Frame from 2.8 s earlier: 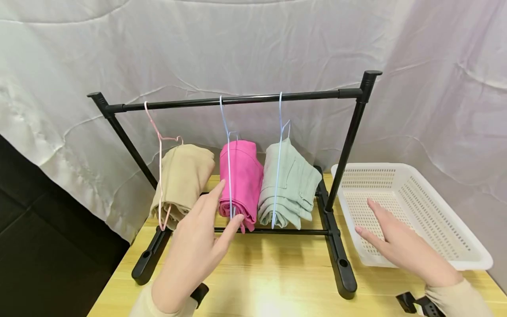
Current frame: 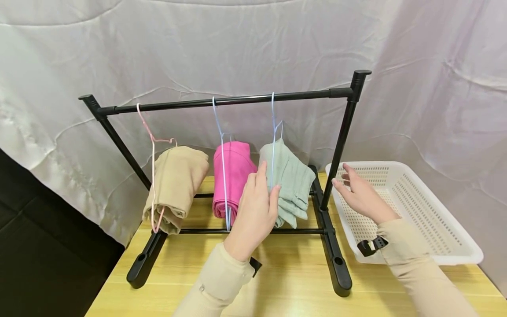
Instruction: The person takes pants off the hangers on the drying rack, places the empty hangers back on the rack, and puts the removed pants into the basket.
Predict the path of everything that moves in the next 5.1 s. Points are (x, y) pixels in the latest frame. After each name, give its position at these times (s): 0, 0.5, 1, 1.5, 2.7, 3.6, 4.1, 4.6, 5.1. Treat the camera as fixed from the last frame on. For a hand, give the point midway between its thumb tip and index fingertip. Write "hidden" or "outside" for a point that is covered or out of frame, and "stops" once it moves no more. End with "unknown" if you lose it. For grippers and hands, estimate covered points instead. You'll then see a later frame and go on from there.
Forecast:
mint green folded pants: (288, 182) (288, 182) (288, 182) (288, 182) (292, 186) (293, 184) (293, 182) (297, 183) (298, 193)
left hand: (273, 173) (274, 171) (276, 171) (279, 171) (274, 173) (275, 169) (275, 168) (276, 174) (278, 184)

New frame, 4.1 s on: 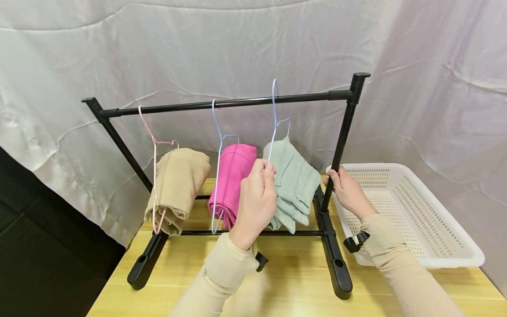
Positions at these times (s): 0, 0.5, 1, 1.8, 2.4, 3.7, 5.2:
mint green folded pants: (292, 183) (296, 185) (297, 194) (293, 201) (295, 201) (291, 199) (298, 200)
light blue wire hanger: (274, 137) (276, 139) (279, 147) (276, 152) (279, 152) (277, 150) (273, 158)
left hand: (275, 169) (275, 175) (278, 185) (274, 192) (276, 192) (275, 192) (269, 198)
right hand: (331, 173) (331, 173) (332, 173) (331, 174) (329, 190) (294, 193) (301, 185)

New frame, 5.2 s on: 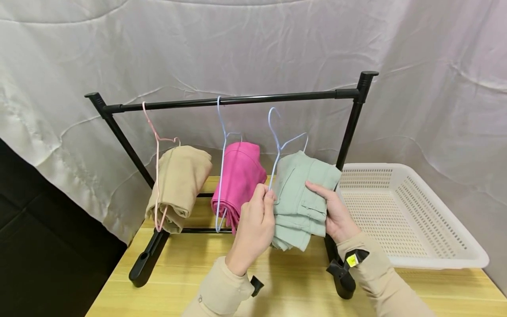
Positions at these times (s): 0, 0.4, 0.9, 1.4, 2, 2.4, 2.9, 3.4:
mint green folded pants: (303, 199) (303, 199) (307, 197) (305, 198) (307, 199) (309, 197) (316, 194) (324, 189)
light blue wire hanger: (279, 157) (275, 159) (274, 162) (270, 165) (269, 168) (269, 171) (270, 174) (270, 178)
left hand: (274, 196) (269, 198) (265, 200) (262, 202) (262, 204) (263, 207) (265, 209) (265, 212)
right hand: (306, 184) (308, 183) (312, 182) (310, 182) (311, 183) (317, 181) (328, 174) (336, 173)

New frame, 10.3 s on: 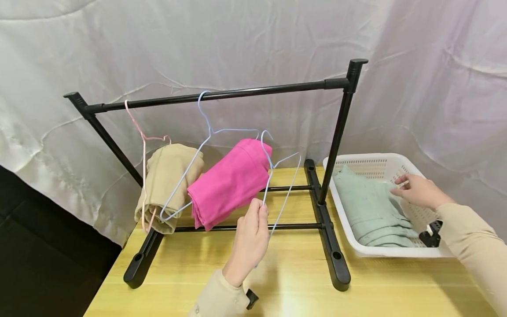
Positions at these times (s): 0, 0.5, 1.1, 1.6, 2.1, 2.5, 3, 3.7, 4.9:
light blue wire hanger: (276, 182) (278, 175) (279, 168) (278, 164) (279, 160) (280, 152) (282, 130) (294, 124) (306, 139)
left hand: (267, 212) (268, 205) (269, 199) (267, 198) (267, 194) (268, 185) (269, 167) (285, 154) (292, 168)
right hand: (396, 187) (372, 172) (336, 148) (330, 148) stops

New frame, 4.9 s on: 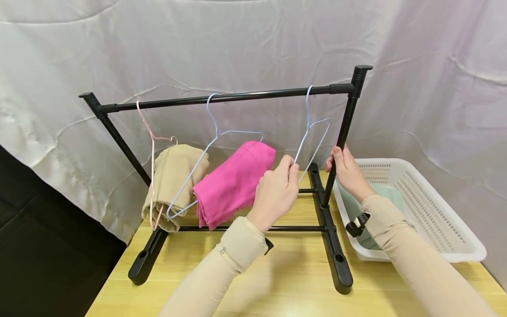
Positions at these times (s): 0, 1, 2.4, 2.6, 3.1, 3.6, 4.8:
left hand: (297, 169) (291, 174) (249, 159) (239, 155) (205, 152) (198, 157) (212, 170)

